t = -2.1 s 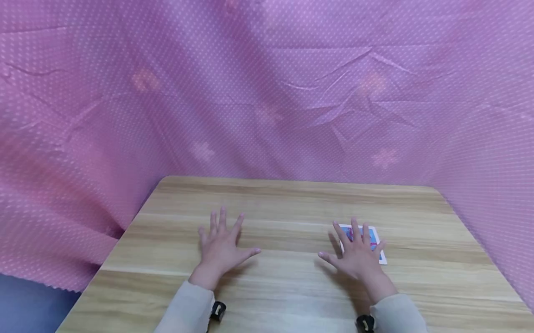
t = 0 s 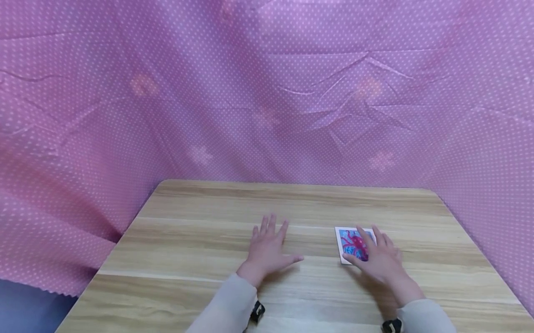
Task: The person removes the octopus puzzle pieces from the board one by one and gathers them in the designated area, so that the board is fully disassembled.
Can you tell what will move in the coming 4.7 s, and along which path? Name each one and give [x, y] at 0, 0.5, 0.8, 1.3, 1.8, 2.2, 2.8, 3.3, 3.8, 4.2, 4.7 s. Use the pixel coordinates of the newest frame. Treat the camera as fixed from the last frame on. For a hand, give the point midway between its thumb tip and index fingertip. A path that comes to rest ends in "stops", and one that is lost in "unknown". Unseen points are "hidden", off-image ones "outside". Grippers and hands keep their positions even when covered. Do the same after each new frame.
white square puzzle board: [360, 246] [360, 246] [360, 246] [360, 246] [360, 247] [351, 247] [330, 250] [316, 256] [302, 261] [300, 263] [299, 265]
light blue corner puzzle piece: [346, 235] [346, 235] [346, 235] [346, 235] [346, 235] [338, 236] [318, 238] [304, 245] [291, 249] [288, 251] [287, 252]
blue and pink edge puzzle piece: [356, 235] [356, 235] [356, 235] [356, 235] [357, 236] [349, 236] [328, 238] [315, 244] [301, 248] stops
blue corner puzzle piece with tentacle: hidden [367, 238] [367, 238] [367, 238] [368, 237] [360, 237] [339, 240] [326, 246] [313, 249] [311, 251] [310, 252]
blue puzzle piece with pink stripe: [348, 245] [348, 245] [348, 245] [348, 245] [348, 246] [340, 245] [318, 248] [304, 255] [291, 260] [288, 262] [288, 263]
pink octopus center puzzle piece: [358, 244] [358, 244] [358, 244] [358, 244] [360, 246] [351, 245] [330, 248] [316, 255] [303, 259] [300, 261] [300, 262]
left hand: [291, 237] [315, 243] [326, 248] [337, 252] [339, 252] [331, 252] [308, 255] [294, 262] [281, 267] [278, 269] unknown
right hand: [347, 239] [358, 243] [364, 247] [368, 253] [367, 252] [360, 252] [339, 255] [326, 262] [314, 266] [312, 269] [312, 271]

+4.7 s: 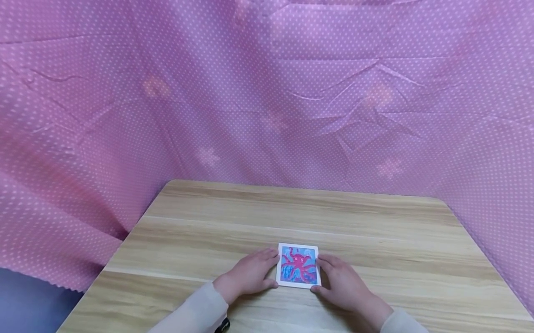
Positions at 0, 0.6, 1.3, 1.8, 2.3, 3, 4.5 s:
light blue corner puzzle piece: [287, 253] [286, 255] [286, 255] [286, 255] [286, 255] [288, 258] [326, 247]
right hand: [310, 273] [306, 264] [284, 255] [281, 255] [281, 255] [282, 259] [323, 245]

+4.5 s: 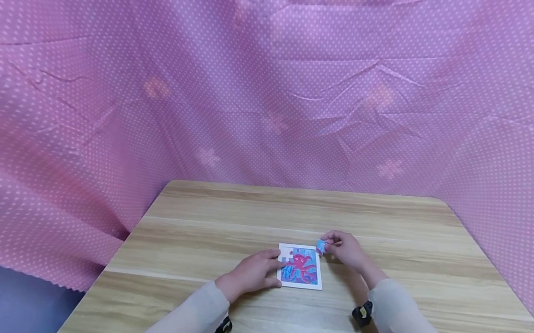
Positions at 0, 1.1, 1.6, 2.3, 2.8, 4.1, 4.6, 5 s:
light blue corner puzzle piece: [321, 246] [328, 255] stops
blue and pink edge puzzle piece: [299, 253] [299, 253] [299, 253] [299, 253] [298, 254] [304, 250] [328, 246] [342, 251]
right hand: [319, 244] [327, 247] [312, 243] [293, 250] [289, 255] [301, 248] [325, 245] [339, 250]

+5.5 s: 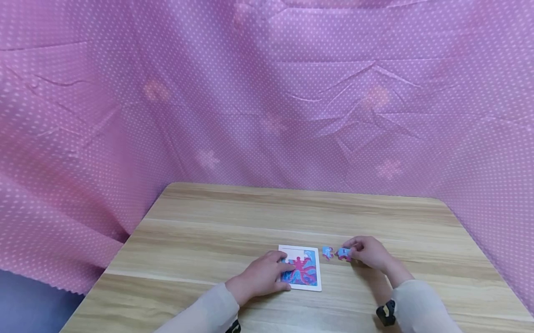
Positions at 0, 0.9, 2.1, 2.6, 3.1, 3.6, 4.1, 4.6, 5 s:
blue corner puzzle piece with tentacle: [310, 256] [310, 256] [311, 258] [312, 259] [310, 255] [330, 251] [356, 251] [362, 260] [361, 260]
right hand: [343, 251] [333, 247] [304, 262] [306, 261] [308, 253] [327, 246] [352, 247] [359, 256] [361, 256]

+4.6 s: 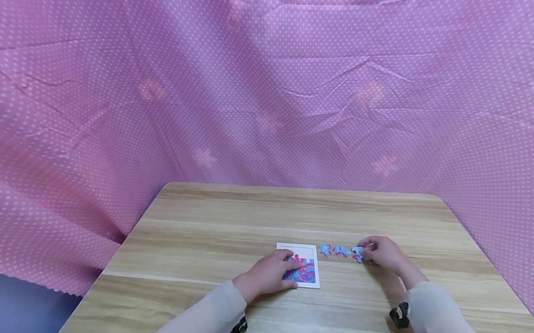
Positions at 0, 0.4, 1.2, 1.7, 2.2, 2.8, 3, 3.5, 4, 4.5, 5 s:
blue puzzle piece with pink stripe: hidden hidden [287, 258] [287, 258] [287, 258] [286, 262] [286, 261] [287, 260] [295, 254] [318, 257] [327, 263]
left hand: [297, 274] [297, 273] [292, 269] [281, 271] [278, 276] unknown
right hand: [356, 249] [358, 249] [325, 240] [298, 247] [287, 255] [286, 261] [287, 259] [288, 256] [297, 251] [319, 253] [327, 259]

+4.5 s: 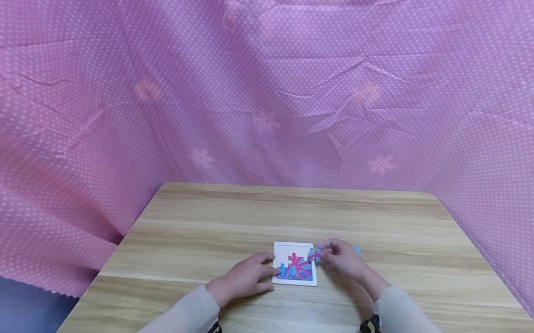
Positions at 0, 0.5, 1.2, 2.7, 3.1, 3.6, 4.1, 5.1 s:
blue puzzle piece with pink stripe: [315, 255] [324, 261] stops
pink octopus center puzzle piece: [295, 261] [295, 261] [295, 261] [295, 262] [294, 260] [304, 257] [333, 253] [340, 267]
right hand: [316, 252] [323, 258] [324, 257] [291, 257] [291, 255] [303, 249] [331, 249] [339, 259]

